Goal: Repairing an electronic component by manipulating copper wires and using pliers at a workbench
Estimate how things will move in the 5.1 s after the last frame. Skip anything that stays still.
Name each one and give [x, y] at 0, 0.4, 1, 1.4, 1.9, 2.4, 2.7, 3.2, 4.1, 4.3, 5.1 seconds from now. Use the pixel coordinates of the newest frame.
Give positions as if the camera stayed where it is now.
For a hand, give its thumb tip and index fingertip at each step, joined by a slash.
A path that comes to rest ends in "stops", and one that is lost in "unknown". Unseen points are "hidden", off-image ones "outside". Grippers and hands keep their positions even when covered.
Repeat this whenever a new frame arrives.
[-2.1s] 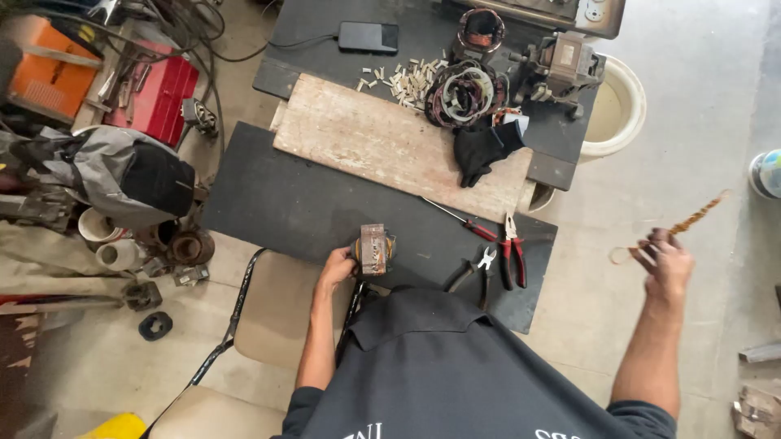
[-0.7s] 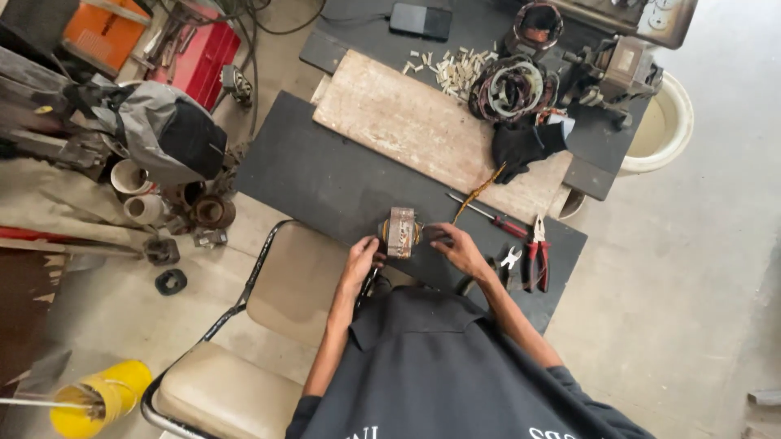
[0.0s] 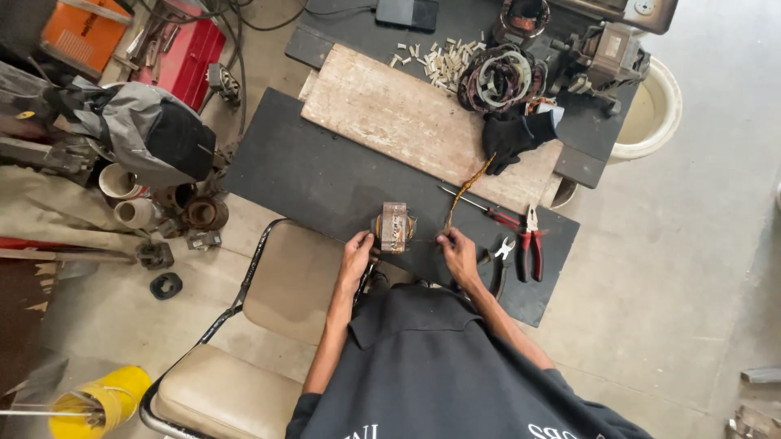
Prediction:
red-handled pliers: [531, 240] [531, 240] [531, 240] [531, 240] [531, 240] [532, 230] [533, 233] [453, 270] [438, 263] [436, 262] [436, 269]
left hand: [372, 234]/[374, 232] [374, 229]/[374, 227] [372, 232]/[375, 233] [370, 231]/[372, 232] [371, 232]/[373, 232] [363, 228]/[362, 229] [361, 227]/[360, 229] [362, 223]/[360, 220] [358, 223]/[356, 221] [358, 223]/[356, 220] [406, 202]/[399, 195]
right hand: [439, 236]/[438, 237] [436, 227]/[432, 228] [446, 219]/[441, 220] [426, 213]/[421, 217] [435, 208]/[429, 211] [520, 231]/[543, 230] [522, 247]/[540, 240] [465, 295]/[455, 278] [450, 287]/[442, 266] [447, 287]/[440, 265] [432, 284]/[443, 277]

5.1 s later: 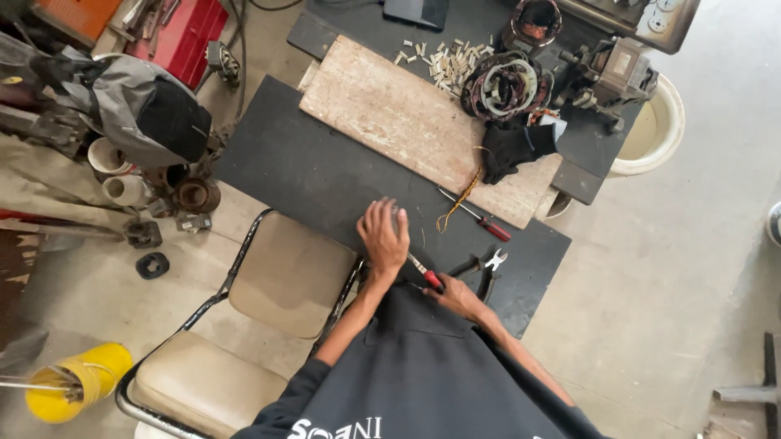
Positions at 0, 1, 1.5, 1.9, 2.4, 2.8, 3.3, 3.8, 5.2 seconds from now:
red-handled pliers: [428, 276] [489, 280] [525, 263] [517, 256] [519, 266] stops
left hand: [403, 210]/[396, 201] [399, 207]/[399, 199] [358, 224]/[357, 217] [351, 226]/[355, 221] [365, 224]/[368, 220] [358, 223]/[363, 220] [362, 229]/[361, 226] [377, 241]/[382, 233] [366, 221]/[366, 219]
right hand: [423, 291]/[434, 284] [493, 299]/[486, 274] [514, 276]/[538, 261] [504, 275]/[533, 256] [407, 243]/[420, 222] [421, 227]/[423, 222] [412, 225]/[409, 217] [417, 232]/[421, 226] [402, 227]/[403, 219]

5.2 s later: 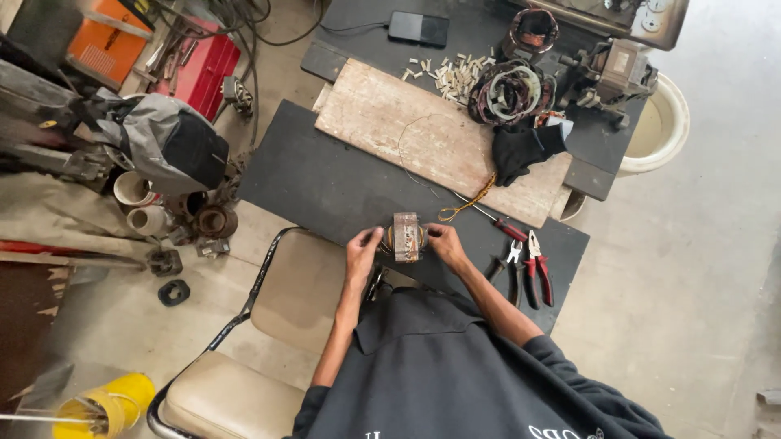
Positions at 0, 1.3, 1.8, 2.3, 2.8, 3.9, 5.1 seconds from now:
left hand: [380, 228]/[379, 227] [378, 239]/[380, 232] [379, 236]/[377, 231] [381, 246]/[378, 241] [372, 239]/[372, 230] [384, 230]/[381, 226] [388, 234]/[382, 228]
right hand: [415, 232]/[415, 225] [431, 229]/[433, 224] [431, 232]/[428, 226] [435, 243]/[434, 237] [425, 232]/[429, 226] [422, 231]/[422, 226] [416, 234]/[416, 228]

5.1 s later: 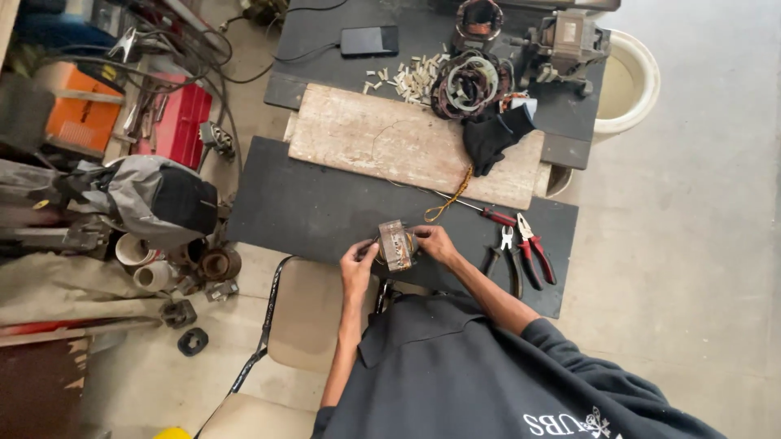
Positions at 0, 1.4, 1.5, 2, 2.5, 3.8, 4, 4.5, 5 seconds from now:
left hand: [378, 243]/[372, 239] [380, 259]/[377, 252] [387, 262]/[385, 255] [369, 242]/[366, 238] [372, 240]/[370, 236] [385, 261]/[386, 252] [372, 253]/[372, 246] [371, 254]/[367, 248] [367, 251]/[366, 243]
right hand: [406, 238]/[405, 232] [419, 237]/[419, 230] [414, 244]/[416, 232] [414, 240]/[410, 232] [416, 248]/[416, 239] [412, 241]/[415, 234] stops

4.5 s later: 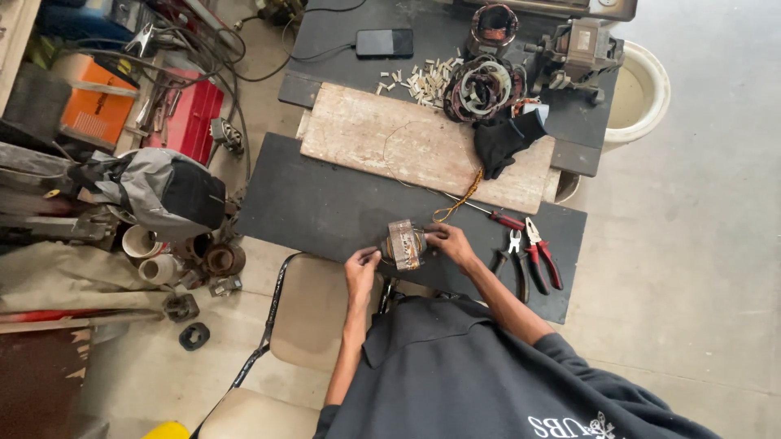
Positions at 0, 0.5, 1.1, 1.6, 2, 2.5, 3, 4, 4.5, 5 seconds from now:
left hand: [379, 252]/[375, 246] [375, 248]/[375, 240] [387, 259]/[387, 252] [381, 242]/[372, 236] [382, 255]/[378, 249] [380, 252]/[380, 246] [386, 245]/[380, 239] [377, 251]/[374, 244] [380, 245]/[378, 242] [389, 260]/[390, 255]

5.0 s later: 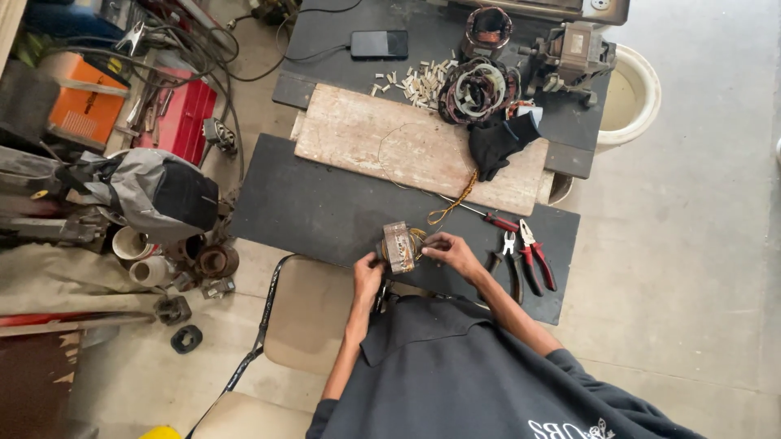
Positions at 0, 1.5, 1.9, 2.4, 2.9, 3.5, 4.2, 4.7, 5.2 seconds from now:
long twisted copper wire bundle: [459, 200] [459, 200] [459, 200] [459, 200] [459, 200] [459, 200] [460, 185] outside outside
loose copper wire coil: hidden [423, 236] [424, 238] [446, 229] [447, 238] [444, 262] [441, 292] [469, 364] outside
left hand: [384, 262]/[386, 257] [383, 263]/[384, 251] [382, 262]/[390, 257] [374, 255]/[375, 247] [432, 243]/[425, 247] [433, 237]/[454, 233] [415, 273]/[441, 258] [457, 353]/[470, 334] outside
right hand: [422, 252]/[424, 241] [414, 245]/[420, 224] [414, 245]/[415, 221] [440, 233]/[443, 212] [438, 244]/[443, 221] [542, 205]/[539, 200] [463, 198]/[480, 189] outside outside

